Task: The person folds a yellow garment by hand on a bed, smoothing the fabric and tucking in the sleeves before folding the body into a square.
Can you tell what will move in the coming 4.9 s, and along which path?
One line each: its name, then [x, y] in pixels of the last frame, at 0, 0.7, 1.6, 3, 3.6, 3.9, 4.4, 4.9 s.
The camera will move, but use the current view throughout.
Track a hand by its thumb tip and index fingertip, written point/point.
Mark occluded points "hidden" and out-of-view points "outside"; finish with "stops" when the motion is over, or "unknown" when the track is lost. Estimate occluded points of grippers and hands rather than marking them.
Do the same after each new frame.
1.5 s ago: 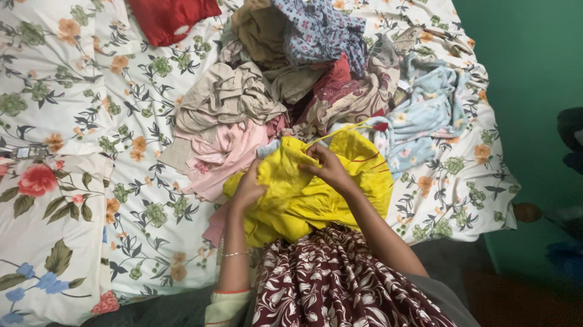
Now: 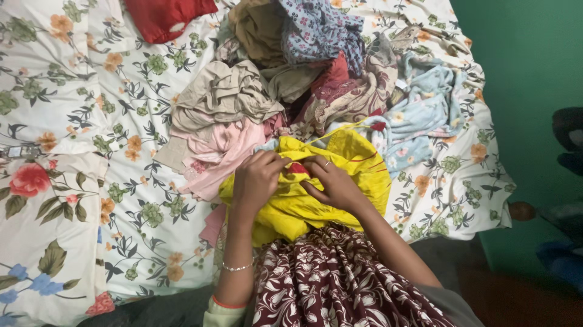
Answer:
left hand: [277, 169]/[288, 162] [277, 175]/[279, 170] [281, 181]/[280, 137] [294, 169]/[289, 158] [290, 175]/[291, 158] [312, 178]/[311, 154] [292, 175]/[300, 164] [296, 187]/[293, 169]
right hand: [305, 182]/[304, 168] [304, 190]/[303, 172] [305, 177]/[302, 161] [312, 170]/[309, 172] [315, 168]/[312, 160] [313, 168]/[305, 172] [309, 191]/[309, 189] [310, 173]/[306, 172]

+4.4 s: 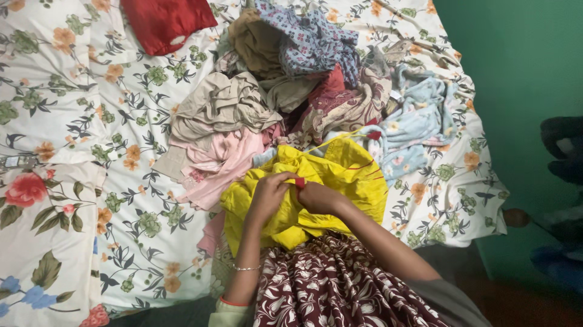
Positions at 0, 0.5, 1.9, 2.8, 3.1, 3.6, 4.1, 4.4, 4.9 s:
yellow garment with red trim: [305, 194] [305, 195] [324, 187] [317, 194] [317, 198] [270, 174] [280, 171] stops
left hand: [288, 183]/[296, 173] [292, 195]/[289, 177] [274, 196]/[267, 164] [298, 183]/[314, 153] [286, 141]/[292, 134] [237, 164]/[237, 146] [267, 169]/[265, 163] [262, 172]/[259, 167] [244, 179]/[238, 175]
right hand: [305, 199]/[305, 197] [306, 181]/[301, 180] [418, 139]/[412, 122] [393, 220]/[378, 231] [412, 243]/[393, 249] [363, 190]/[351, 180] [283, 177]/[284, 173] [302, 145]/[290, 143] [322, 155]/[325, 156]

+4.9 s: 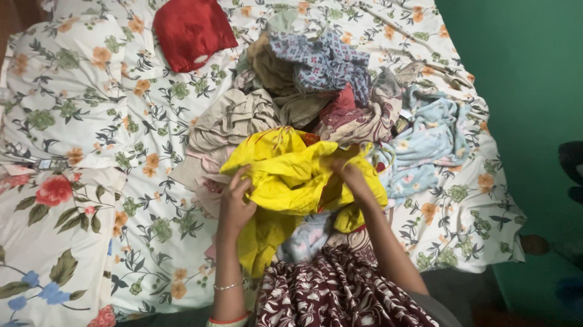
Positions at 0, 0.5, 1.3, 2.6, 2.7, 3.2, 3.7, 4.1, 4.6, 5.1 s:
yellow garment with red trim: [293, 184] [303, 185] [301, 190] [307, 194] [311, 196] [299, 199] [274, 173] [271, 182] [201, 147] [281, 153]
left hand: [256, 194]/[250, 190] [267, 198]/[264, 194] [272, 205]/[267, 201] [285, 158]/[286, 142] [286, 161]/[287, 142] [280, 148]/[276, 154] [222, 149]/[227, 136] [239, 164]/[234, 142] [127, 200]/[133, 193] [216, 173]/[210, 152]
right hand: [333, 173]/[336, 174] [302, 198]/[304, 181] [317, 200]/[339, 192] [352, 165]/[341, 141] [368, 165]/[346, 140] [323, 176]/[332, 165] [339, 156]/[336, 141] [281, 222]/[287, 200] [314, 98]/[332, 72] [291, 176]/[288, 162]

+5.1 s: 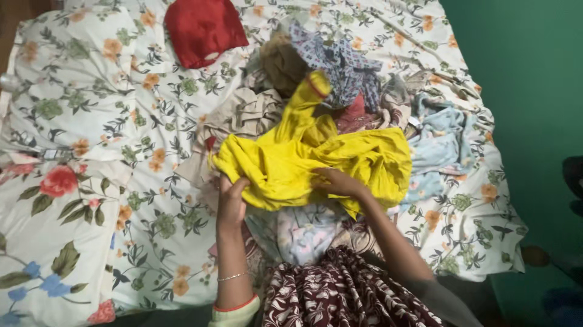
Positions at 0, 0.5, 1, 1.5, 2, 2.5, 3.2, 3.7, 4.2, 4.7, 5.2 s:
yellow garment with red trim: [310, 163] [330, 171] [350, 167] [335, 174] [345, 179] [343, 181] [323, 201] [327, 188] [330, 185] [328, 185] [332, 192]
left hand: [249, 178]/[243, 157] [284, 178]/[270, 158] [309, 185]/[300, 173] [323, 195]/[318, 183] [299, 183]/[299, 178] [272, 170]/[276, 164] [260, 197]/[263, 185] [274, 206]/[276, 200] [278, 217]/[273, 183] [290, 202]/[286, 177] [280, 180]/[286, 181]
right hand: [316, 187]/[313, 173] [336, 156]/[338, 154] [332, 198]/[327, 194] [293, 199]/[293, 199] [317, 203]/[313, 196] [393, 187]/[400, 182] [306, 173]/[307, 166] [289, 216]/[284, 215] [295, 213]/[289, 206] [317, 196]/[316, 182] [323, 222]/[316, 219]

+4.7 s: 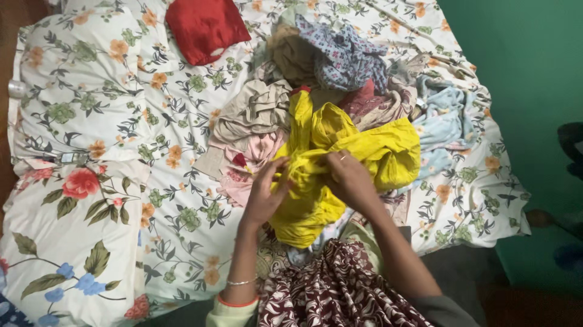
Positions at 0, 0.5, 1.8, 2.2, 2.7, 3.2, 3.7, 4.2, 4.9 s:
yellow garment with red trim: [332, 165] [336, 172] [343, 164] [337, 164] [337, 166] [337, 169] [340, 161] [345, 153] [346, 168]
left hand: [296, 186]/[289, 161] [282, 165]/[287, 166] [293, 177]/[295, 175] [275, 171]/[275, 175] [313, 181]/[307, 157] [305, 186]/[303, 176] [302, 180]/[304, 175] [310, 181]/[307, 173] [296, 186]/[298, 175]
right hand: [322, 177]/[320, 164] [330, 202]/[323, 200] [312, 196]/[303, 182] [341, 187]/[343, 158] [320, 195]/[316, 166] [329, 184]/[325, 175] [329, 188]/[327, 168] [329, 178]/[330, 166] [333, 173]/[332, 157]

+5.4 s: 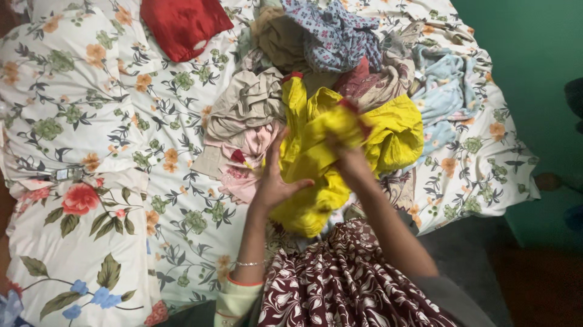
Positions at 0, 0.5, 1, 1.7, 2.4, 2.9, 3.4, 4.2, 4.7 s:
yellow garment with red trim: [335, 153] [349, 140] [341, 142] [340, 162] [331, 161] [339, 162] [347, 161] [341, 161] [341, 160]
left hand: [311, 183]/[291, 137] [292, 176]/[294, 165] [310, 176]/[315, 159] [279, 168]/[276, 161] [265, 165]/[265, 157] [270, 162]/[269, 136] [301, 163]/[290, 156] [284, 175]/[300, 172] [285, 182]/[292, 172]
right hand: [331, 140]/[329, 132] [441, 109]/[445, 99] [359, 184]/[345, 167] [355, 227]/[344, 197] [317, 203]/[311, 181] [364, 199]/[363, 189] [400, 167]/[398, 157] [379, 177]/[373, 169] [377, 182]/[366, 174]

